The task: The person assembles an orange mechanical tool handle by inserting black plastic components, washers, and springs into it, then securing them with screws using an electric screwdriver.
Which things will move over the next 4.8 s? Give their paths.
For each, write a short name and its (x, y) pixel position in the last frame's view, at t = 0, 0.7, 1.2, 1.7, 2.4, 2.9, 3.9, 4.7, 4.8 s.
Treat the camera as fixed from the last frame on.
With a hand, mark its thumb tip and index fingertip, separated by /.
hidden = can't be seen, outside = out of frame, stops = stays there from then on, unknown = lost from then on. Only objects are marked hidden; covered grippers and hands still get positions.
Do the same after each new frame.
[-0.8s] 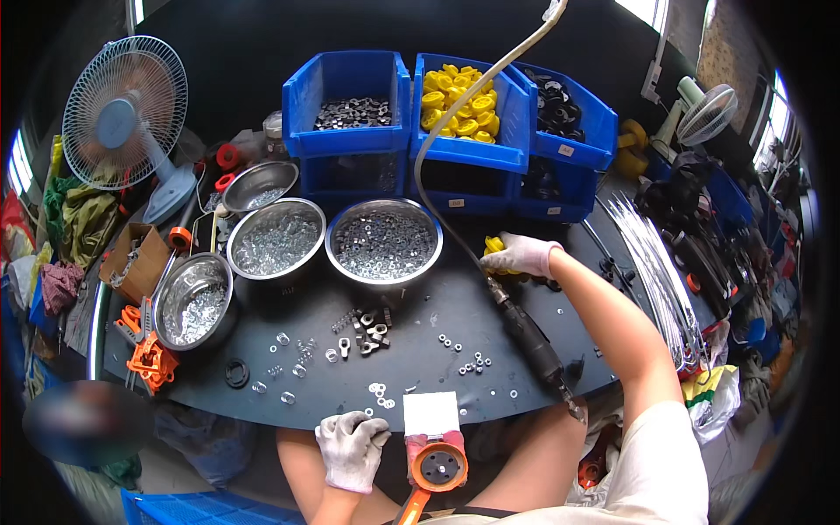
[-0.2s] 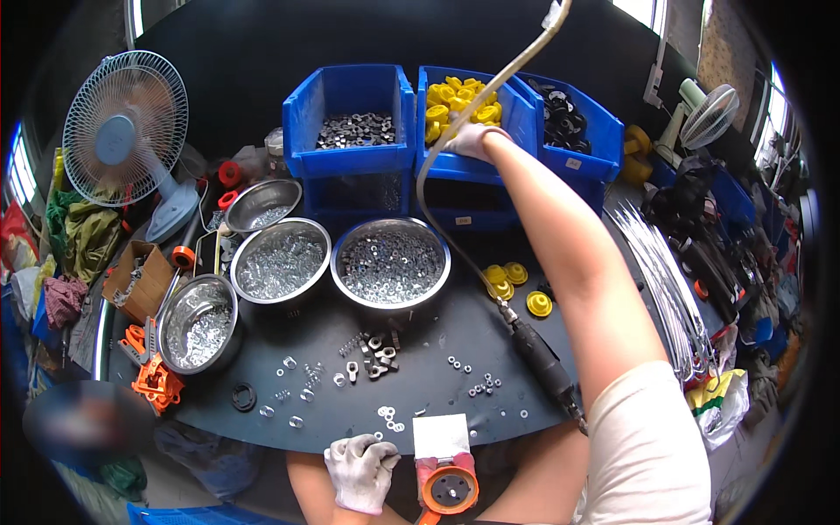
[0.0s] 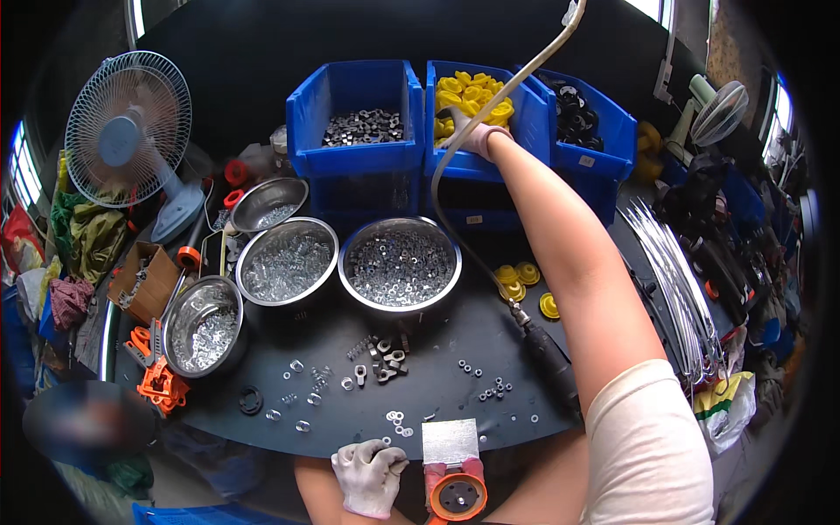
yellow plastic cap: hidden hidden (550, 350) (517, 449) (522, 430) (519, 450) (461, 487) stops
second handful of yellow caps: (449, 125) (533, 257) (545, 292) stops
left hand: (405, 462)/(401, 458) (395, 457)/(392, 453) (386, 447)/(384, 440) (388, 446)/(386, 437) (413, 458)/(411, 451) (445, 489)/(450, 482) (474, 503)/(471, 465) (486, 508)/(464, 439) (485, 509)/(464, 439)
right hand: (436, 148)/(442, 110) (519, 264)/(528, 227) (557, 343)/(553, 317) (535, 447)/(537, 422) (513, 445)/(523, 412) (508, 477)/(522, 430) (513, 373)/(521, 366) (484, 492)/(474, 487) (484, 492)/(472, 486)

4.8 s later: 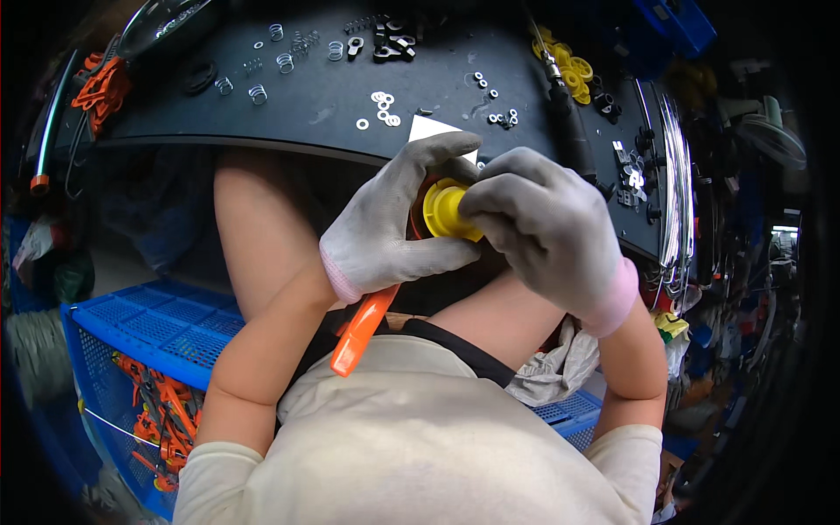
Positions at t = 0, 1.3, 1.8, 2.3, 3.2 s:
orange tool handle with round housing: (417, 236) (480, 312) (255, 407) (139, 433) hidden
yellow plastic cap: (451, 210) (534, 310) (300, 419) (170, 446) hidden
left hand: (473, 261)/(472, 142) (365, 262)/(315, 172) (256, 261)/(280, 260) (104, 469)/(102, 461) unknown
right hand: (483, 228)/(477, 202) (499, 293)/(517, 277) (598, 310)/(610, 289) (172, 448)/(153, 454) (418, 320)/(411, 313)

